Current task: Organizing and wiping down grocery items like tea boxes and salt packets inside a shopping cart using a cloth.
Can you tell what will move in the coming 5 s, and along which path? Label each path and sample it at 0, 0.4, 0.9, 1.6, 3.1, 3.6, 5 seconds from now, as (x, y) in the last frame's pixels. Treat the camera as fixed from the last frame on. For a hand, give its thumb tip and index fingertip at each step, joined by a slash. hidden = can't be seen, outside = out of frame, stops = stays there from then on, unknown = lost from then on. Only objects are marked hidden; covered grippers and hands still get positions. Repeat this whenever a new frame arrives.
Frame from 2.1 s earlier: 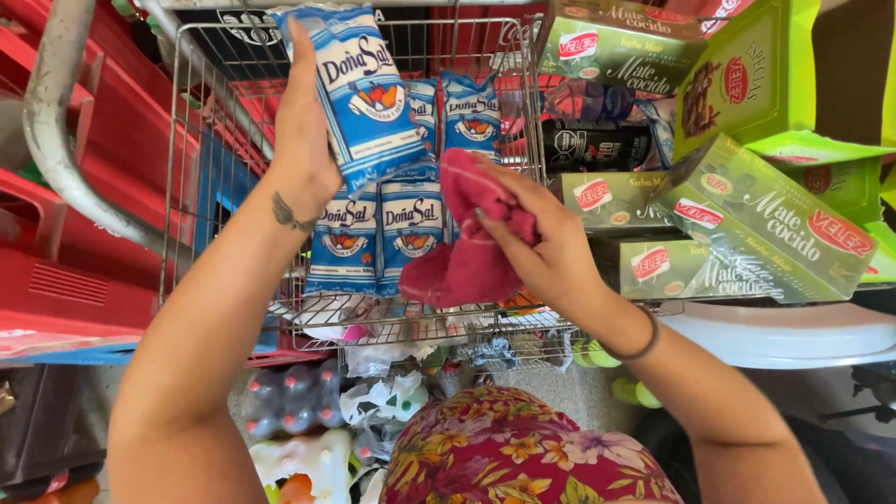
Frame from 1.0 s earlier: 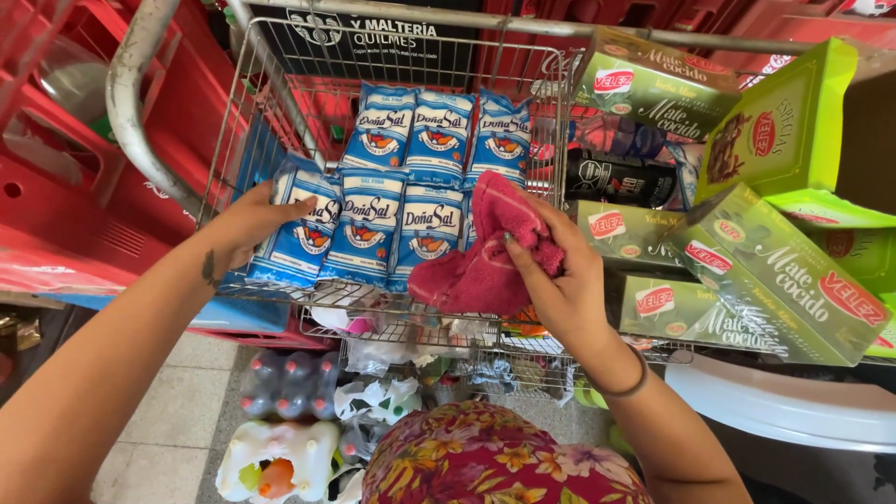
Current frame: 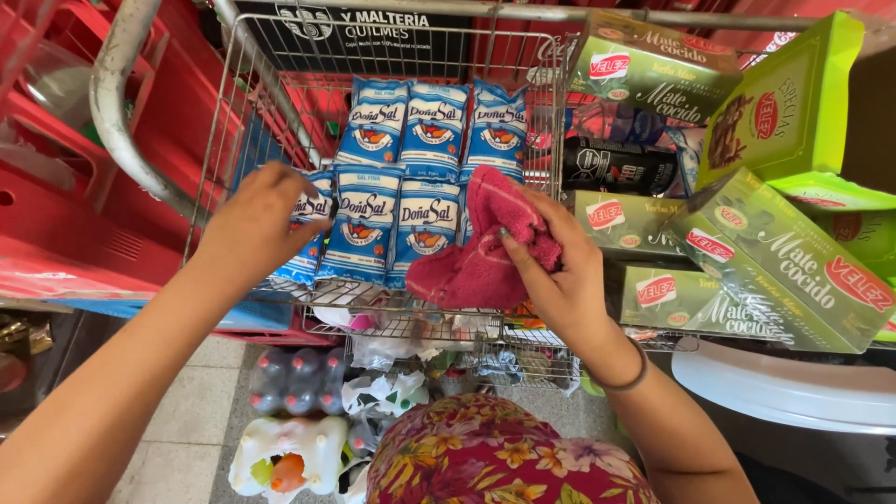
blue and white Doña Sal salt packet: (302, 228) (299, 222) (290, 214) stops
dark pink cloth: (483, 249) (489, 247) (485, 251) (472, 225) (464, 234) (463, 233) (467, 249)
open lime green Velez display box: (812, 112) (812, 112) (812, 112) (812, 112) (816, 111) (824, 101) (627, 84)
left hand: (318, 229)/(310, 199) (303, 261)/(332, 216) (469, 258)/(470, 173) (476, 200)/(442, 192) (453, 205)/(411, 210) (452, 207)/(412, 209) (442, 251)/(403, 252)
right hand: (512, 234)/(522, 195) (511, 235)/(522, 193) (507, 239)/(515, 187) (509, 224)/(510, 180) (766, 132)/(849, 119) (787, 128)/(821, 153) (581, 131)/(613, 126)

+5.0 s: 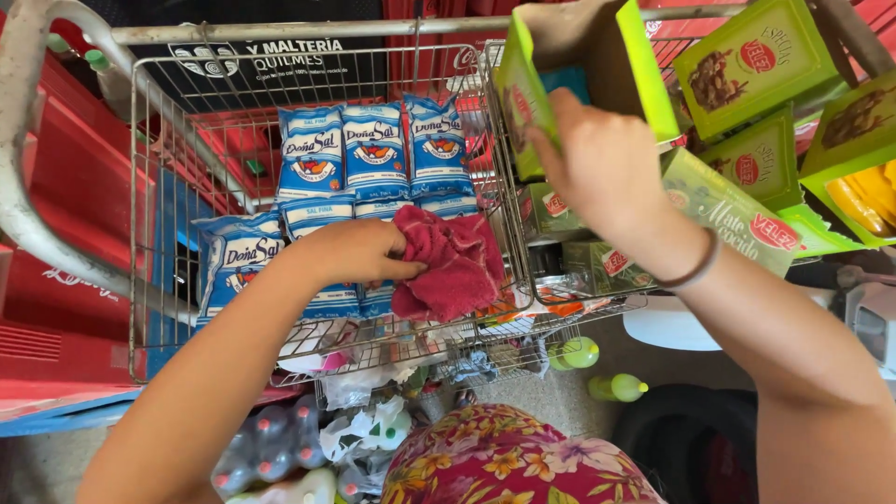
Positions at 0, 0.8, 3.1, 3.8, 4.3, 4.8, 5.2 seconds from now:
blue and white Doña Sal salt packet: hidden hidden (644, 126) (399, 176) (367, 154) (334, 171) (387, 173)
dark pink cloth: (447, 263) (448, 262) (448, 263) (431, 278) stops
open lime green Velez display box: (581, 87) (565, 120) stops
left hand: (422, 271)/(383, 281) (426, 270)/(380, 271) (428, 188)/(430, 202) (374, 153)/(407, 148) (316, 110)/(360, 120) (293, 110)/(291, 119) (356, 125)/(395, 144)
right hand: (533, 134)/(561, 125) (712, 22)/(716, 28) (732, 26)/(734, 16) (442, 122)/(433, 146) (378, 200)/(394, 171) (373, 213)/(378, 202) (397, 176)/(395, 180)

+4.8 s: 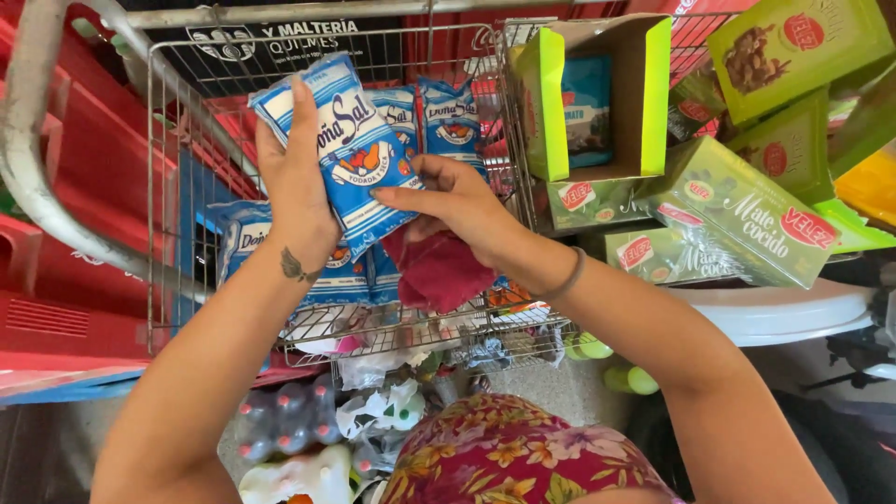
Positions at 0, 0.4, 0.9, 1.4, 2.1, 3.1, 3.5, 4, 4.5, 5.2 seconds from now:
blue and white Doña Sal salt packet: (343, 151) (398, 154) (332, 124) (338, 117) hidden (311, 113) (348, 141) (310, 101) (353, 112) (323, 109)
dark pink cloth: (438, 265) (438, 265) (424, 245) (414, 168) (387, 168) (400, 186) (385, 156) (374, 207) (359, 213) (386, 160)
left hand: (299, 86)/(300, 96) (365, 103)/(407, 124) (290, 93)/(319, 93) (301, 98)/(300, 93) (340, 108)/(356, 86) (250, 96)/(277, 75) (335, 112)/(340, 101) (239, 85)/(272, 70) (288, 100)/(310, 86) (275, 90)/(287, 81)
right hand: (381, 195)/(388, 184) (407, 157)/(405, 161) (397, 265)/(431, 200) (445, 173)/(471, 142) (324, 137)/(349, 44) (429, 172)/(446, 125) (364, 101)/(382, 41) (374, 221)/(332, 199) (358, 210)/(345, 165) (390, 111)/(403, 69)

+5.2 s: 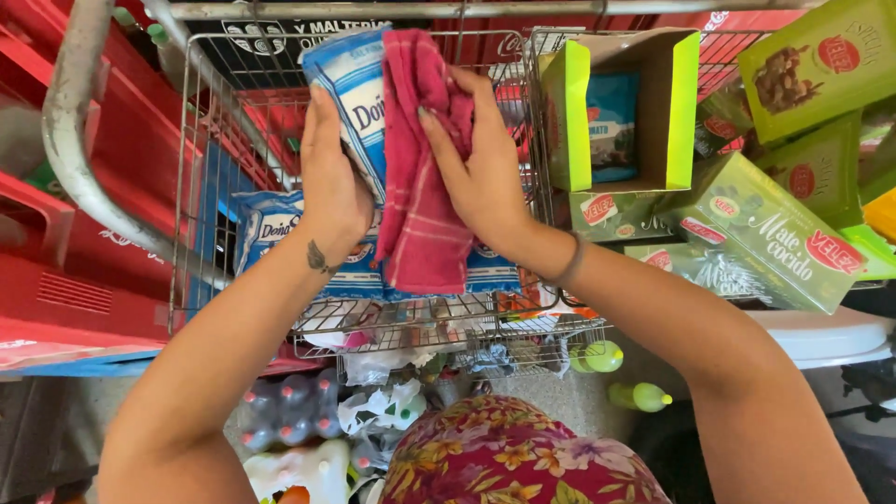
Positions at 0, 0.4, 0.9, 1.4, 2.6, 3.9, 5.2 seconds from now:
blue and white Doña Sal salt packet: (358, 112) (341, 97) (381, 109) (403, 124) (377, 142) (352, 140) (355, 121)
dark pink cloth: (423, 165) (447, 226) (445, 248) (487, 248) (433, 211) (439, 260) (410, 227)
left hand: (317, 92)/(325, 83) (268, 86)/(299, 59) (314, 90)/(371, 78) (358, 92)/(427, 109) (329, 97)/(392, 95) (276, 103)/(344, 108) (287, 93)/(353, 99)
right hand: (428, 117)/(443, 77) (469, 186)/(470, 164) (427, 180)/(420, 164) (444, 191)/(466, 165) (398, 253)/(415, 184) (446, 250)/(444, 209) (414, 268)/(380, 240)

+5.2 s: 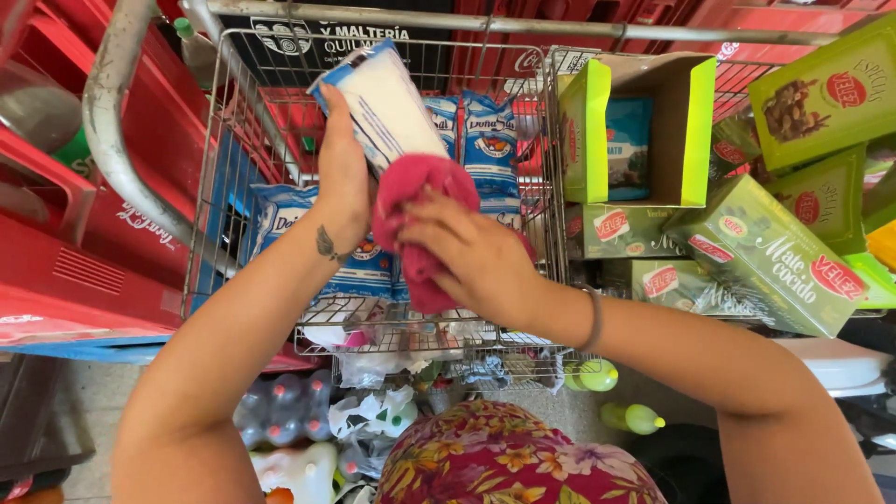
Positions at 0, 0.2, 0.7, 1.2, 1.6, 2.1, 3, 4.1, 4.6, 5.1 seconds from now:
blue and white Doña Sal salt packet: (388, 119) (374, 115) (381, 120) (388, 126) (386, 123) (475, 158) (473, 149) (386, 109) (312, 111) (309, 127)
dark pink cloth: (434, 224) (439, 248) (453, 194) (458, 218) (470, 266) (476, 275) (496, 291) (494, 321) stops
left hand: (328, 86)/(386, 97) (311, 83)/(363, 75) (390, 113)/(438, 127) (342, 90)/(388, 85) (314, 92)/(387, 72) (380, 78)/(480, 103) (466, 120)/(448, 136) (393, 83)/(380, 73) (309, 45)/(309, 74) (299, 93)/(282, 87)
right hand: (433, 264)/(405, 234) (449, 288)/(426, 269) (446, 178)/(439, 147) (464, 200)/(468, 171) (473, 242)/(493, 186) (484, 228)/(516, 159) (508, 174)/(484, 211) (502, 225)/(478, 263) (507, 231)/(481, 264) (502, 226)/(473, 256)

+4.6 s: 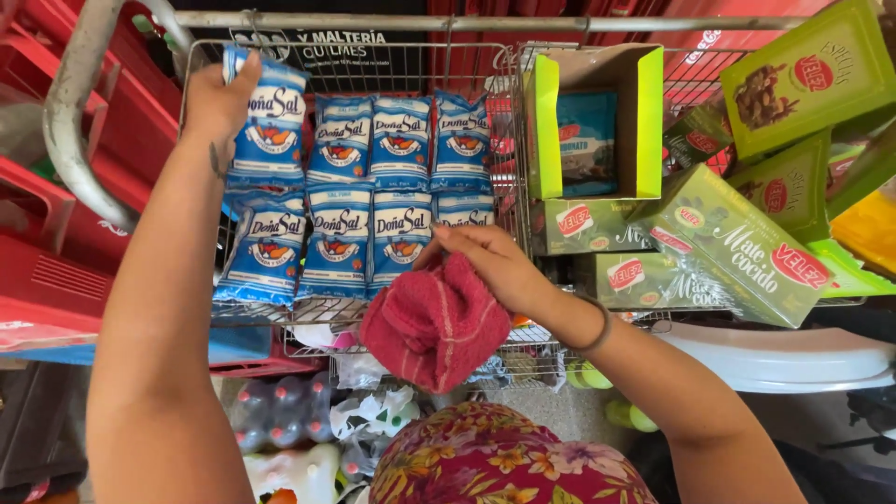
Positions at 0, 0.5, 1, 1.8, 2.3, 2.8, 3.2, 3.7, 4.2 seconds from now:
blue and white Doña Sal salt packet: (267, 119) (277, 134) (284, 142) (277, 146) stops
dark pink cloth: (435, 322) (431, 318) (427, 322) (429, 324) (433, 317) (452, 292) (425, 214) (467, 243) (467, 239)
olive green Mate cocido tea box: (732, 245) (732, 245) (732, 245) (732, 245) (732, 245) (732, 245) (732, 245) (732, 245) (744, 226)
left hand: (259, 55)/(263, 84) (265, 102)/(248, 97) (317, 120)/(286, 94) (304, 144)/(296, 110) (354, 120)/(349, 104) (467, 293)/(462, 250) (415, 174)/(419, 204) (466, 189)/(425, 224) (463, 194)/(429, 187)
right hand: (437, 231)/(418, 264) (433, 226)/(409, 257) (430, 232)/(409, 266) (433, 229)/(410, 264) (450, 214)/(422, 246) (496, 196)/(460, 213) (481, 220)/(485, 170) (630, 251)/(668, 225) (702, 257)/(797, 185)

